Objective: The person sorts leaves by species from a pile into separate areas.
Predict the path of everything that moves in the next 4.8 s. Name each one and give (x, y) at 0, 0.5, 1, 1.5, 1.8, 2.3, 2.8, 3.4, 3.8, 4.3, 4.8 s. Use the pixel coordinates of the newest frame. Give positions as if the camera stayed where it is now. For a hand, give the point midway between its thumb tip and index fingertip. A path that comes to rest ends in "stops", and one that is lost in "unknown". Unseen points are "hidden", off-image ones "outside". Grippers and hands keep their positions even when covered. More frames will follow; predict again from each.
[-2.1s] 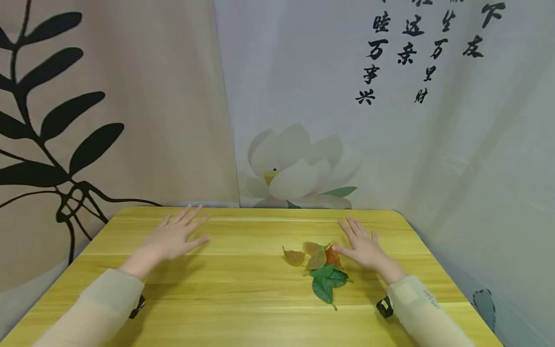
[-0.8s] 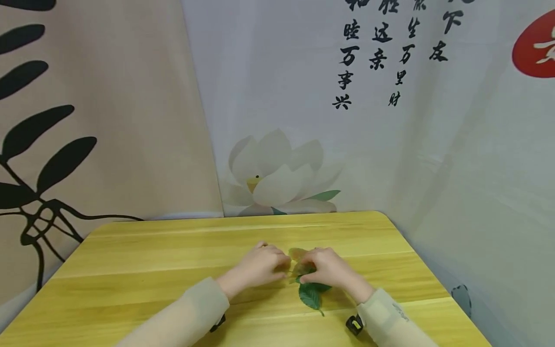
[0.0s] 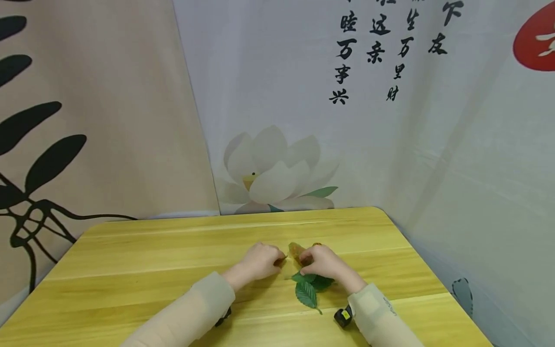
red-orange leaf: (280, 261) (279, 255) (278, 255) (278, 251) (271, 250) (252, 251) (248, 248) (202, 242) (161, 242) (139, 251) (138, 257)
red leaf with green edge: (301, 261) (301, 259) (305, 251) (308, 254) (308, 254) (309, 257) stops
left hand: (275, 269) (274, 260) (275, 253) (274, 247) (266, 245) (247, 245) (241, 242) (195, 235) (154, 235) (131, 244) (133, 253)
right hand: (293, 266) (297, 262) (302, 249) (305, 246) (305, 246) (304, 245) (303, 252) stops

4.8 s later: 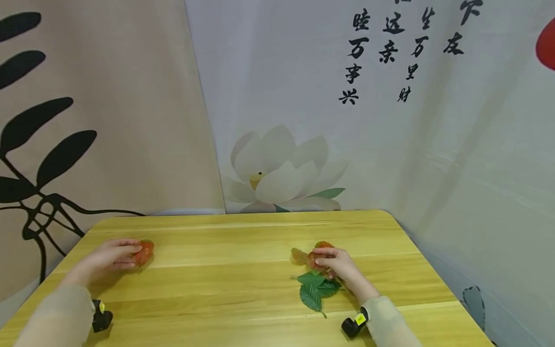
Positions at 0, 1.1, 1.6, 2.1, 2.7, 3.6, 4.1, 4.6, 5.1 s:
red leaf with green edge: (317, 260) (316, 259) (317, 259) (301, 247) (263, 240) (196, 243) (173, 252) (161, 257) (162, 258)
right hand: (309, 255) (308, 254) (310, 253) (296, 240) (257, 233) (192, 237) (168, 248) (157, 253) (157, 255)

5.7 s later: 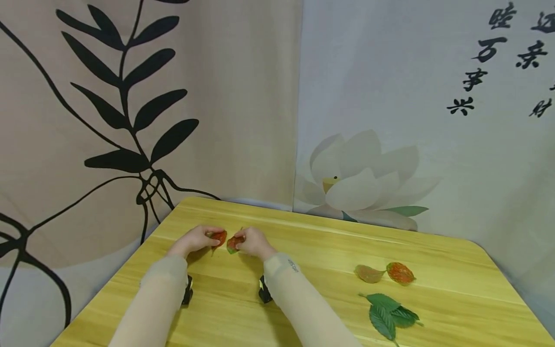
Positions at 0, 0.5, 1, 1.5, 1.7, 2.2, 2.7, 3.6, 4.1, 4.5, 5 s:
left hand: (216, 236) (217, 233) (214, 231) (213, 230) (209, 229) (217, 219) (302, 237) (380, 263) (379, 269) stops
right hand: (230, 241) (230, 238) (230, 234) (231, 233) (235, 231) (285, 235) (375, 248) (397, 260) (397, 265) (399, 268) (403, 269)

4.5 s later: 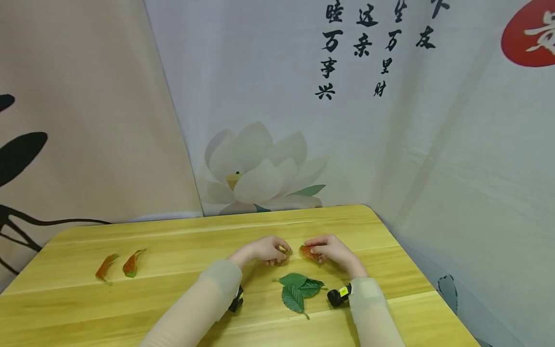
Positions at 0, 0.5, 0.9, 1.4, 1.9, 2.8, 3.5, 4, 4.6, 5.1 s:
orange leaf with pale underside: (284, 255) (285, 256) (280, 256) (266, 240) (238, 238) (182, 236) (169, 255) stops
left hand: (284, 254) (281, 253) (280, 248) (266, 236) (238, 237) (179, 231) (164, 251) (161, 254) stops

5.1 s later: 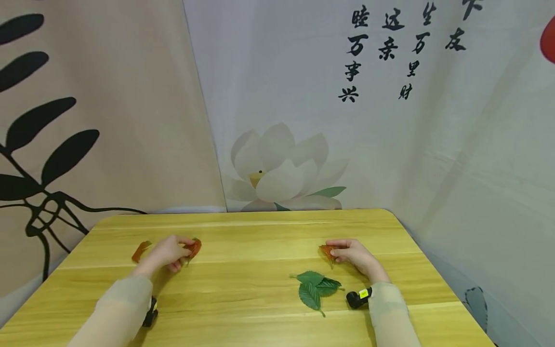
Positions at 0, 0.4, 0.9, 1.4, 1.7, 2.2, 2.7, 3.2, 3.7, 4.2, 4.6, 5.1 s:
bright red-orange leaf: (328, 252) (327, 252) (328, 249) (305, 226) (271, 221) (241, 228) (218, 243) (212, 246) (211, 247) (208, 246) (212, 245) (215, 247)
left hand: (188, 247) (191, 247) (190, 247) (189, 248) (189, 248) (188, 248) (187, 247) (188, 247) (188, 246) (188, 245) (185, 240) (200, 229)
right hand: (323, 247) (323, 247) (323, 244) (299, 222) (266, 216) (235, 224) (211, 239) (205, 245) (204, 248) (202, 244) (205, 236) (236, 226)

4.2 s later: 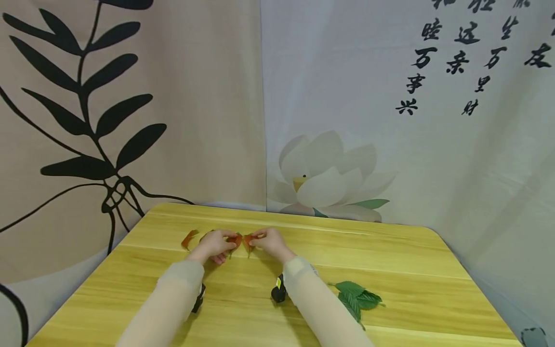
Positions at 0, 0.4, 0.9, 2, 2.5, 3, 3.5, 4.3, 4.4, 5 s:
green leaf: (350, 288) (350, 288) (350, 288) (350, 288) (361, 289) (362, 281) (367, 273) (375, 266) (376, 269) (386, 274)
left hand: (232, 239) (231, 233) (247, 225) (345, 281) (352, 295) (348, 300) stops
right hand: (245, 239) (249, 232) (281, 226) (366, 283) (370, 294) (367, 285) (373, 270) (378, 265) (378, 265) (383, 265)

